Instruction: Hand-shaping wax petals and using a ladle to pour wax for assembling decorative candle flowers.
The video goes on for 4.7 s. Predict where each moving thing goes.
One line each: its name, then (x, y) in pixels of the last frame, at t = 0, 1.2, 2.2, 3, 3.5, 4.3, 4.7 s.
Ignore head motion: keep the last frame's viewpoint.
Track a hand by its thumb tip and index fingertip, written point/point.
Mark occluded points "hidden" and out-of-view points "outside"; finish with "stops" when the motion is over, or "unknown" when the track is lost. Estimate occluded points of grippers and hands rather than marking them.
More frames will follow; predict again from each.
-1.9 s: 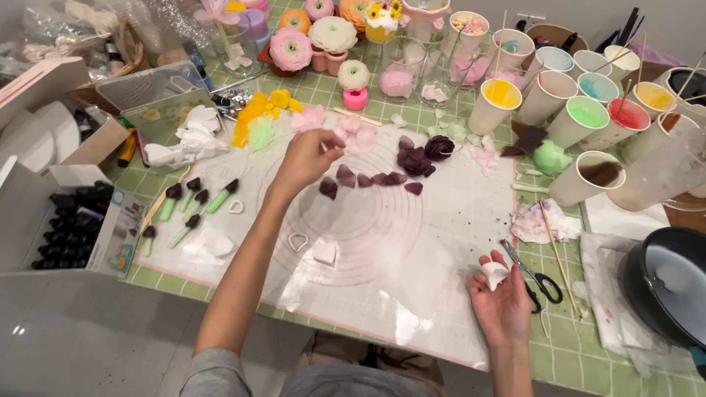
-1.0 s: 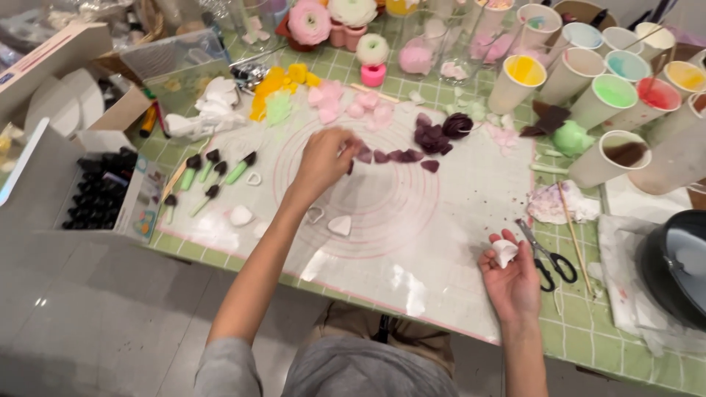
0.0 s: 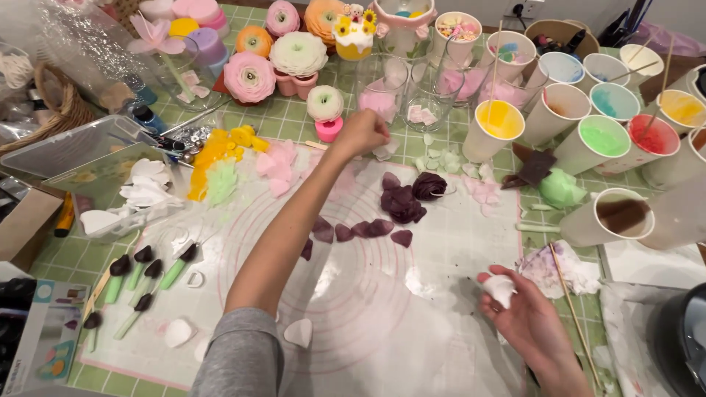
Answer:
white petal-shaped ring cutter: outside outside outside (379, 379) (544, 393) (555, 376) (541, 370)
white petal mold, cupped half: (500, 290) (480, 251) (477, 262) (511, 332) (539, 391) (533, 376) (528, 381)
left hand: (386, 140)/(384, 136) (402, 172)/(400, 167) (232, 321)/(226, 320) (354, 315)/(373, 305) (496, 338)/(512, 342) (529, 360)/(532, 350) (511, 348)/(518, 342)
right hand: (519, 276)/(492, 272) (480, 260)/(476, 232) (496, 254)/(476, 241) (467, 291)/(452, 271) (530, 355)/(520, 325) (536, 348)/(526, 320) (526, 350)/(519, 326)

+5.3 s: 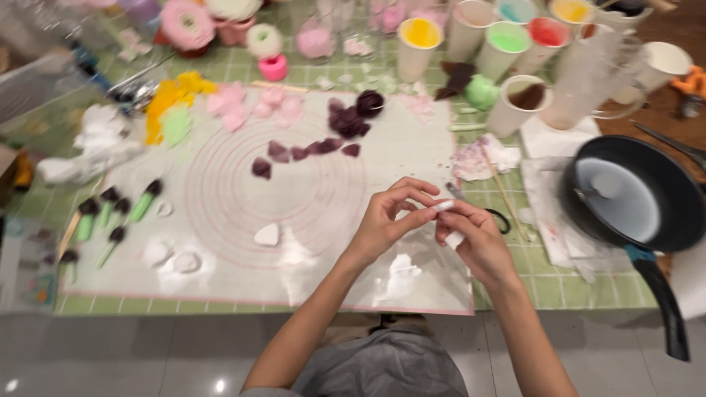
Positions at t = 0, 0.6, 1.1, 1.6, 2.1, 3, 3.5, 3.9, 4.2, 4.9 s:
white petal-shaped ring cutter: (442, 206) (301, 212) (307, 209) (308, 210) (305, 211) (308, 212) (303, 217) (311, 219) stops
white petal mold, cupped half: (453, 239) (406, 223) hidden hidden hidden hidden hidden hidden hidden hidden
left hand: (428, 211)/(433, 205) (311, 225)/(302, 203) (319, 222)/(305, 200) (314, 219)/(305, 201) (312, 219)/(307, 208) (314, 221)/(308, 206) (308, 222)/(304, 208) (311, 233)/(311, 213) (312, 232)/(310, 216) (311, 226)/(311, 214)
right hand: (449, 215)/(436, 209) (394, 203)/(384, 200) (334, 217)/(326, 206) (322, 215)/(316, 202) (317, 216)/(317, 208) (331, 216)/(324, 199) (331, 229)/(328, 204) (328, 233)/(324, 205) (321, 234)/(320, 214) (316, 228)/(322, 221)

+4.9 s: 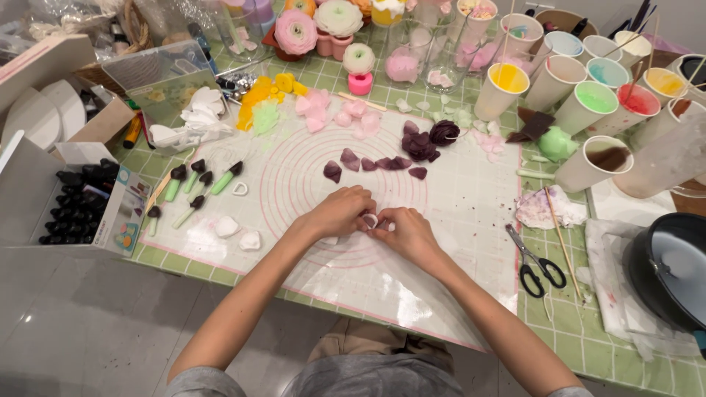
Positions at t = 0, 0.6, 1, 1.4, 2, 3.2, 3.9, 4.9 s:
white petal-shaped ring cutter: (370, 222) (371, 220) (373, 216) (369, 215) (372, 196) (343, 205) (302, 211) (302, 211)
white petal mold, cupped half: hidden hidden hidden hidden hidden (408, 240) (400, 240) (397, 231)
left hand: (365, 230)/(367, 219) (363, 223)/(365, 220) (365, 223)/(372, 209) (364, 213)/(366, 207) (370, 194)/(366, 188) (343, 202)/(347, 197) (364, 201)/(363, 198) (394, 228)/(386, 222)
right hand: (370, 233)/(376, 228) (371, 230)/(377, 229) (370, 229)/(374, 228) (366, 227)/(371, 227) (373, 215)/(374, 196) (397, 212)/(389, 218) (397, 213)/(385, 217) (415, 210)/(390, 203)

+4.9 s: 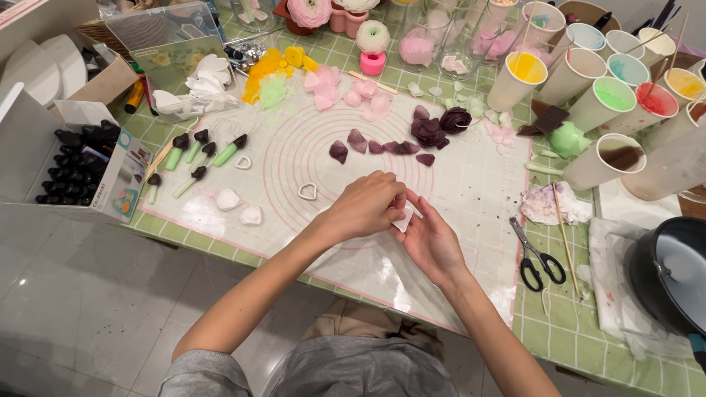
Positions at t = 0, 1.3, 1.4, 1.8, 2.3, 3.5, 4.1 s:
white petal mold, cupped half: (403, 219) (410, 223) (411, 222) (410, 221) (415, 218) (432, 216) (436, 211)
white petal mold, flat-backed half: (332, 217) (332, 217) (332, 217) (332, 217) hidden (421, 220) (434, 211)
left hand: (401, 216)/(392, 209) (410, 217)/(401, 211) (411, 220)/(402, 216) (407, 218)/(400, 212) (344, 214)/(344, 192) (419, 242)/(440, 197) (425, 209)/(430, 197)
right hand: (423, 199)/(397, 190) (442, 195)/(412, 200) (440, 194)/(409, 197) (437, 197)/(407, 196) (446, 198)/(418, 197) (431, 217)/(423, 198) (438, 210)/(432, 197)

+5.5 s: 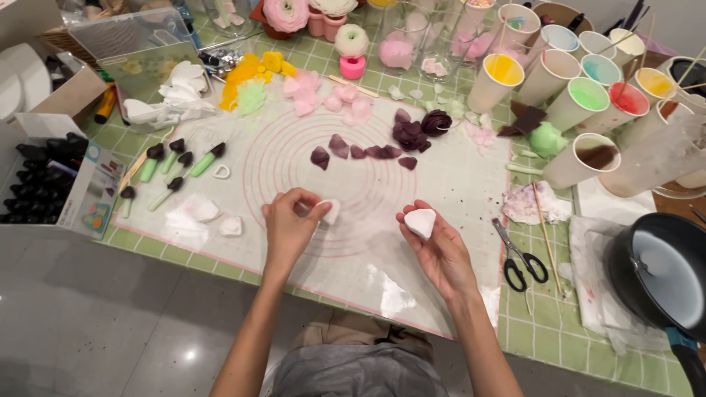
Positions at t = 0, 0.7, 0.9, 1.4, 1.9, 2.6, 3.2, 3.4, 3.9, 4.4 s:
white petal-shaped ring cutter: (289, 198) (289, 198) (289, 198) (289, 198) (289, 198) (289, 198) (289, 198) (289, 198) (289, 198) (339, 209)
white petal mold, cupped half: (420, 223) (420, 227) (418, 227) (421, 228) (426, 224) (474, 233) (484, 238) (496, 238) (504, 245) (454, 232)
thin pale pink wax petal: hidden (415, 223) (415, 223) (412, 207) (416, 208) hidden hidden hidden hidden hidden
left hand: (327, 207)/(316, 205) (406, 224)/(411, 214) (405, 221)/(406, 218) (400, 207)/(397, 205) (402, 206)/(404, 204) (372, 95)/(372, 93) (317, 127)/(318, 122) (293, 187)/(296, 176) (287, 203)/(286, 187) (339, 221)/(337, 199)
right hand: (438, 219)/(416, 204) (432, 226)/(423, 214) (430, 221)/(420, 209) (412, 221)/(401, 218) (406, 216)/(399, 215) (461, 222)/(453, 229) (471, 229)/(464, 225) (478, 232)/(473, 230) (483, 233)/(480, 235) (430, 229)/(427, 218)

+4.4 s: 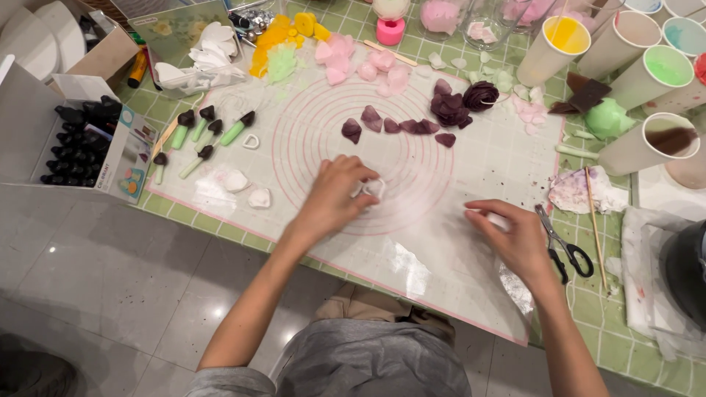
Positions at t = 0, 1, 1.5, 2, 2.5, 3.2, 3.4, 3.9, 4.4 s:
white petal-shaped ring cutter: (374, 189) (385, 200) (387, 201) (387, 200) (387, 202) (386, 205) (385, 202) (386, 203) (384, 194)
white petal mold, cupped half: (499, 222) hidden hidden hidden (596, 214) (451, 223) (447, 224) (455, 229) (447, 229)
left hand: (374, 202)/(373, 178) (378, 211)/(387, 194) (379, 208)/(381, 197) (387, 213)/(384, 199) (386, 212)/(377, 207) (377, 214)/(389, 198) (377, 215)/(383, 204) (377, 215)/(379, 210) (382, 204)/(389, 198)
right hand: (472, 216)/(469, 204) (390, 212)/(394, 198) (392, 212)/(393, 202) (394, 212)/(395, 202) (566, 207)/(580, 179) (425, 224)/(424, 205) (422, 225)/(419, 207) (430, 228)/(426, 212) (421, 229)/(418, 212)

